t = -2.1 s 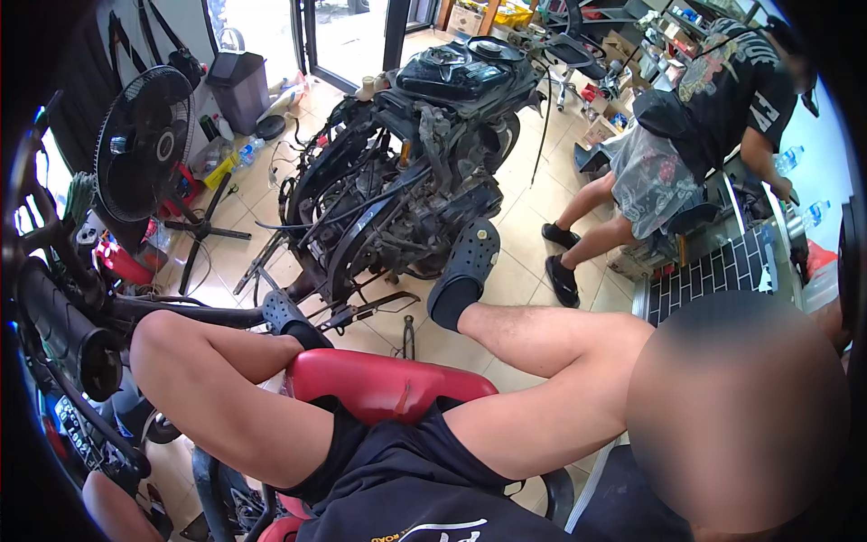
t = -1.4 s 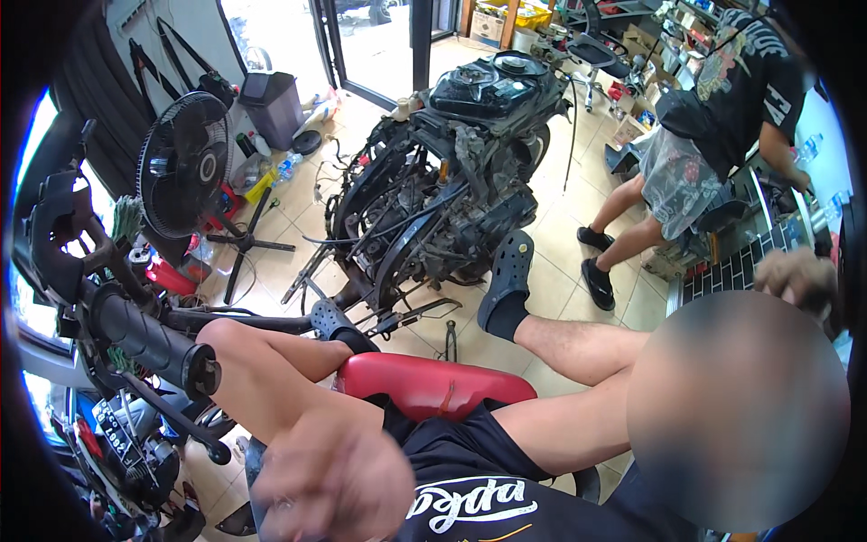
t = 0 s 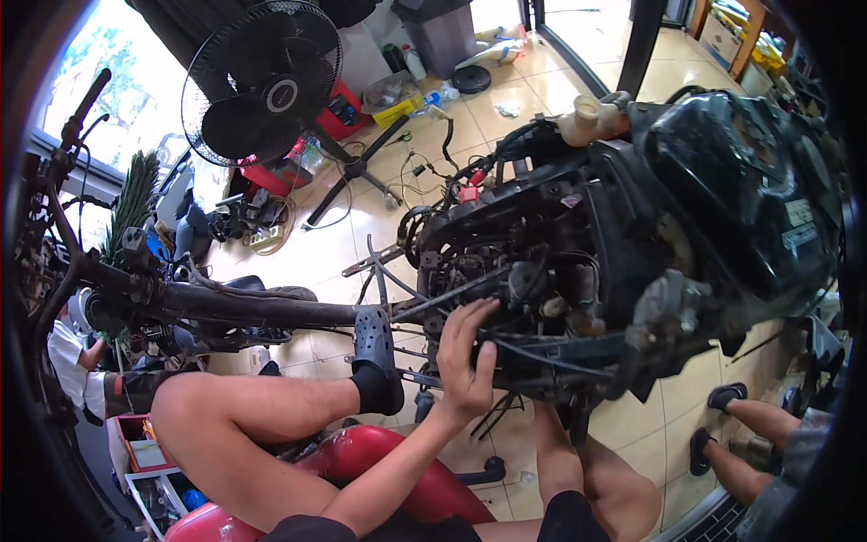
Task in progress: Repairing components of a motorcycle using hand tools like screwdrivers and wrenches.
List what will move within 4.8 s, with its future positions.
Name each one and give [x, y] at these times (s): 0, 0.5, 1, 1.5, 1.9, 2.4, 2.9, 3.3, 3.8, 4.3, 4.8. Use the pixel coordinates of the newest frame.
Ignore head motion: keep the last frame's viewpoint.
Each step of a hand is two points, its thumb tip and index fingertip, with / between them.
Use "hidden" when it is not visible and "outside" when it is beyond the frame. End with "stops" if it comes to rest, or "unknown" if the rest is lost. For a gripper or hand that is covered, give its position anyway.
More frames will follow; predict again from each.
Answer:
yellow-handled screwdriver: hidden hidden hidden hidden hidden [541, 445] [621, 508] [598, 521] [574, 457] [564, 456] [595, 434]
long black rubber hose: [522, 352] [522, 352] [522, 352] [522, 352] [522, 352] [522, 352] [522, 352] [522, 352] [522, 352] [502, 329] [501, 326]
left hand: [493, 341]/[491, 304] [506, 353]/[516, 324] [509, 357]/[520, 330] [506, 352]/[515, 328] [505, 335]/[516, 319] [504, 320]/[510, 303] [580, 417]/[607, 400] [562, 512]/[586, 486] [489, 337]/[492, 319] [497, 324]/[481, 313] [484, 316]/[479, 316]
right hand: [506, 344]/[504, 340] [483, 343]/[484, 338] [472, 352]/[476, 344] [485, 341]/[491, 330] [510, 361]/[517, 347] [549, 452]/[558, 444] outside/[633, 525] outside/[602, 536] [567, 479]/[566, 471] [564, 478]/[573, 467] [614, 455]/[623, 434]

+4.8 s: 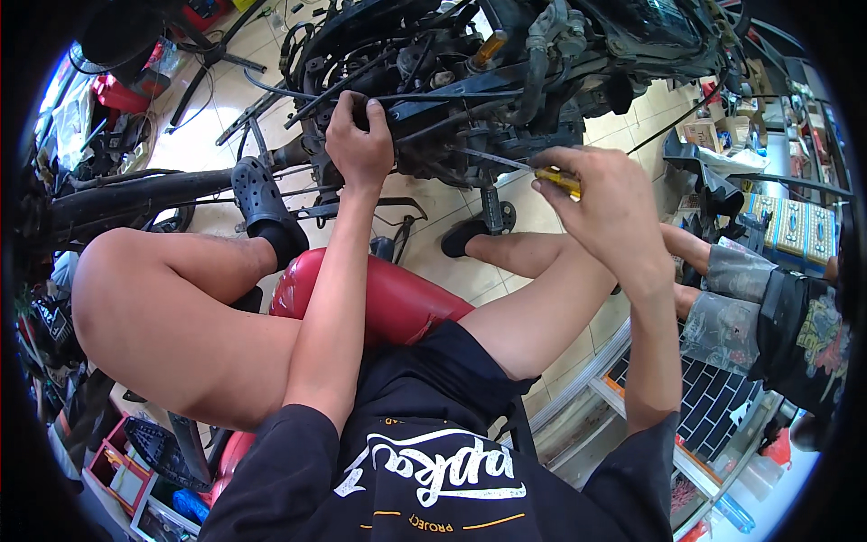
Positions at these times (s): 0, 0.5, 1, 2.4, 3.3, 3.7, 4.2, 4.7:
yellow-handled screwdriver: [522, 167] [524, 145] [522, 131] [527, 122] [523, 121] [526, 128] [522, 127] [514, 157]
right hand: [548, 182]/[549, 162] [549, 150]/[550, 131] [547, 134]/[543, 116] [543, 123]/[544, 107] [547, 124]/[537, 106] [545, 128]/[548, 109] [544, 130]/[531, 104] [541, 171]/[545, 149]

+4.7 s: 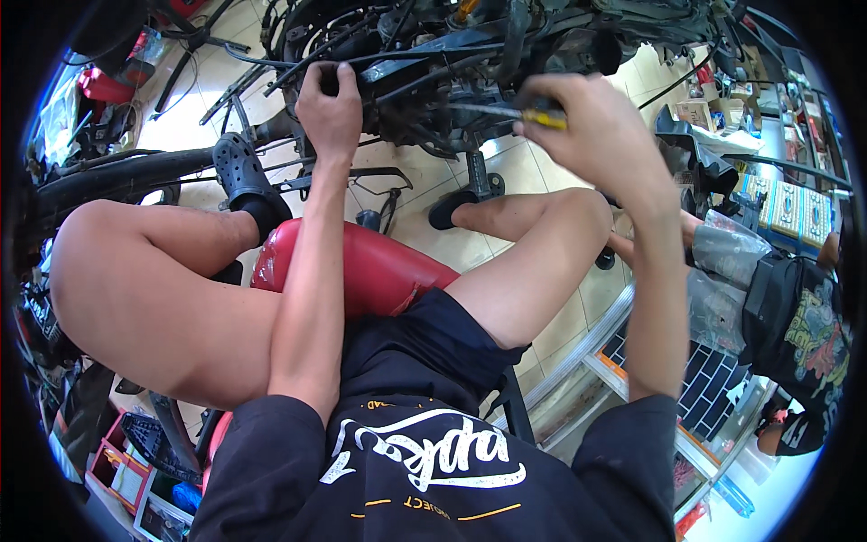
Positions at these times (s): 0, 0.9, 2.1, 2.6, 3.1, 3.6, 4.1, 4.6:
yellow-handled screwdriver: [504, 112] [453, 183] [434, 184] [435, 166] [435, 160] [442, 160] [443, 159] [456, 153]
long black rubber hose: [377, 57] [375, 45] [375, 45] [390, 50] [413, 43] [408, 8] [390, 72] [357, 160]
left hand: [341, 67]/[337, 73] [365, 87]/[332, 56] [410, 88]/[388, 59] [391, 76]/[384, 64] [391, 66]/[388, 57] [369, 33]/[365, 30] [383, 96]/[380, 91] [422, 136]/[413, 128]
right hand: [532, 126]/[536, 104] [452, 210]/[446, 209] [418, 202]/[420, 204] [416, 194]/[414, 205] [418, 188]/[419, 202] [424, 184]/[421, 201] [425, 185]/[422, 198] [417, 194]/[417, 186]

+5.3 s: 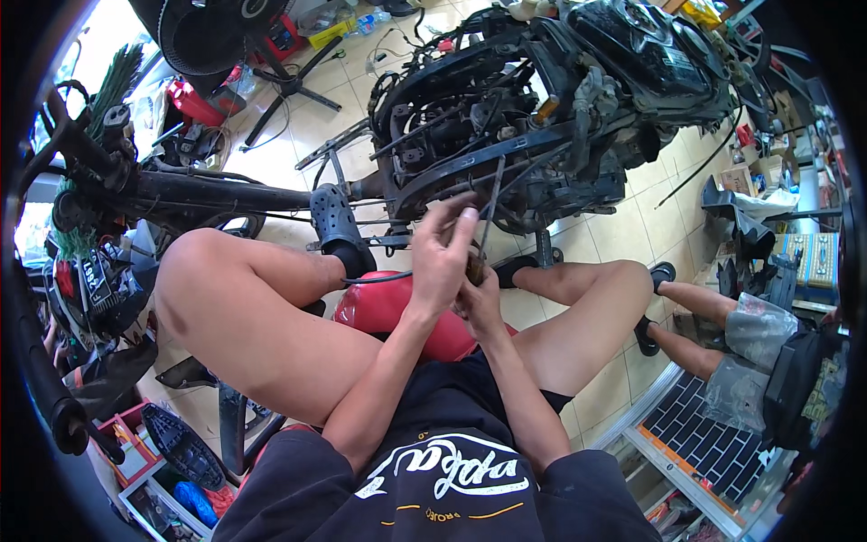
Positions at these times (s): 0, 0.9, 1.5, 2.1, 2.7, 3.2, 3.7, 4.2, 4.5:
yellow-handled screwdriver: [486, 226] [535, 239] [603, 236] [561, 193] [593, 180] [571, 155] [530, 147] [519, 141] [516, 144]
long black rubber hose: [406, 275] [467, 280] [508, 286] [530, 228] [590, 262] [564, 237] [565, 231] [558, 237] [561, 247]
left hand: [468, 212]/[472, 201] [405, 205]/[423, 207] [478, 204]/[495, 209] [506, 179]/[516, 179] [574, 185]/[579, 200] [516, 194]/[521, 194] [424, 151]/[428, 144] [442, 147]/[441, 136] [499, 158]/[492, 146]
right hand: [451, 265]/[448, 262] [509, 266]/[506, 279] [575, 253]/[567, 259] [529, 248]/[539, 246] [587, 216]/[590, 206] [576, 193]/[578, 185] [563, 178]/[568, 167] [546, 168]/[550, 151] [540, 167]/[543, 154]

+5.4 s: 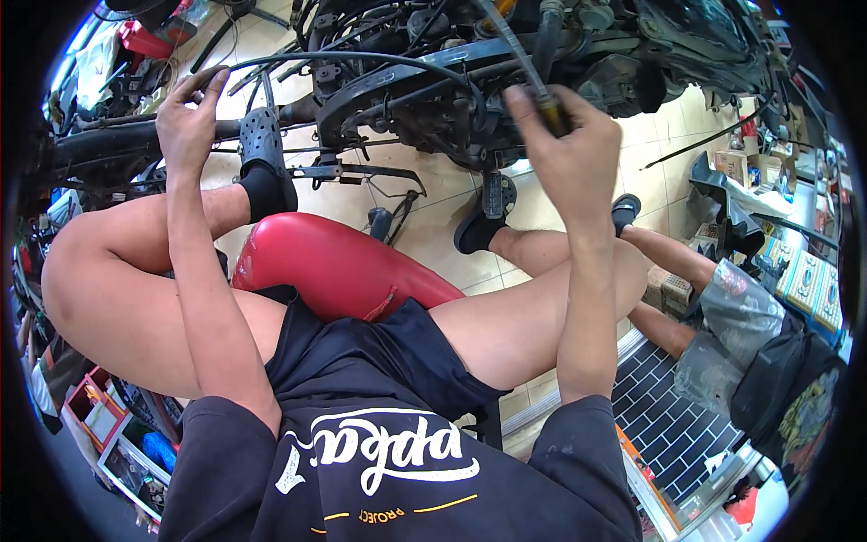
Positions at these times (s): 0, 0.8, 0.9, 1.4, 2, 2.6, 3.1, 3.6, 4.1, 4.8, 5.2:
yellow-handled screwdriver: [522, 57] [462, 68] [467, 71] [472, 67] [528, 36] [409, 58] [302, 137] [339, 103] [363, 106] [392, 115] [373, 106]
long black rubber hose: [379, 57] [378, 68] [381, 69] [372, 76] [356, 77] [328, 134] [413, 147] [360, 166] [378, 172] [405, 186] [406, 212]
short black rubber hose: [339, 45] [339, 45] [339, 45] [339, 45] [339, 45] [339, 45] [339, 45] [339, 45] [350, 50] [359, 12] outside
left hand: [227, 73]/[220, 66] [217, 104]/[212, 99] [216, 105]/[212, 101] [211, 118]/[206, 115] [183, 128]/[180, 125] [215, 125]/[215, 117] [307, 108]/[319, 103] [313, 85]/[329, 80] [297, 76]/[293, 74] [331, 21]/[321, 8] unknown
right hand: [515, 97]/[531, 100] [486, 116]/[504, 109] [484, 121]/[504, 110] [493, 110]/[509, 99] [518, 75]/[539, 77] [440, 93]/[462, 89] [327, 168]/[349, 160] [314, 147]/[327, 145] [326, 150]/[339, 161] [337, 158]/[340, 166] [339, 154]/[346, 172]

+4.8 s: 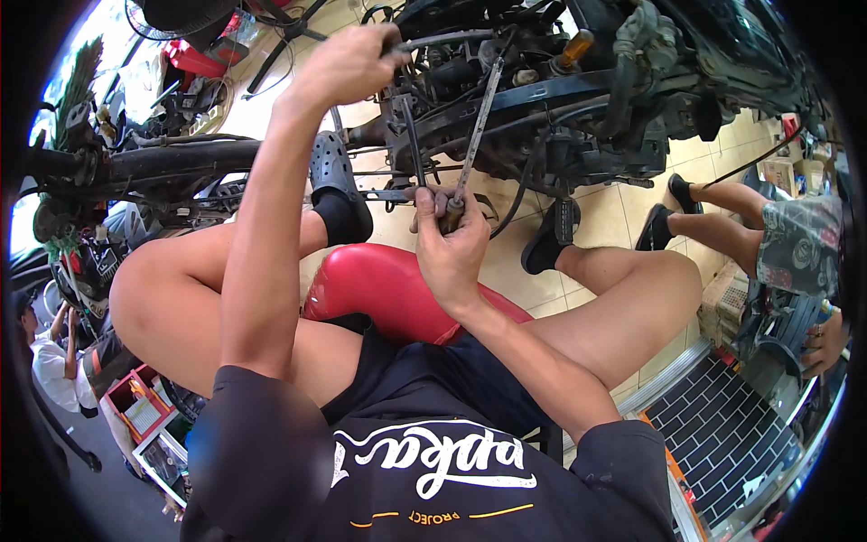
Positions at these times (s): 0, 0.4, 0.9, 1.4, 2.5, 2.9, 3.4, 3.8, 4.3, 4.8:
yellow-handled screwdriver: [473, 149] [455, 140] [398, 88] [396, 117] [356, 86] [356, 146] [445, 151] [509, 153] [469, 153] [442, 157]
long black rubber hose: [501, 228] [500, 246] [488, 219] [462, 220] [444, 175] [421, 177] stops
short black rubber hose: [427, 42] outside [187, 146] [231, 153] [254, 151] [285, 176] [408, 216] [409, 216] [419, 208] [404, 199]
left hand: [404, 53]/[390, 38] outside [166, 158]/[180, 162] [219, 159]/[230, 159] [239, 152]/[247, 161] [271, 188]/[293, 188] [415, 246]/[418, 218] [411, 239]/[412, 213] [427, 231]/[433, 219] [373, 76]/[388, 98]
right hand: [422, 191]/[424, 198] [424, 187]/[430, 204] [413, 144]/[425, 142] [401, 158]/[413, 159] [378, 116]/[381, 120] [341, 189]/[354, 200] [434, 192]/[436, 198] [470, 194]/[481, 205] [439, 194]/[445, 185] [420, 196]/[424, 190]

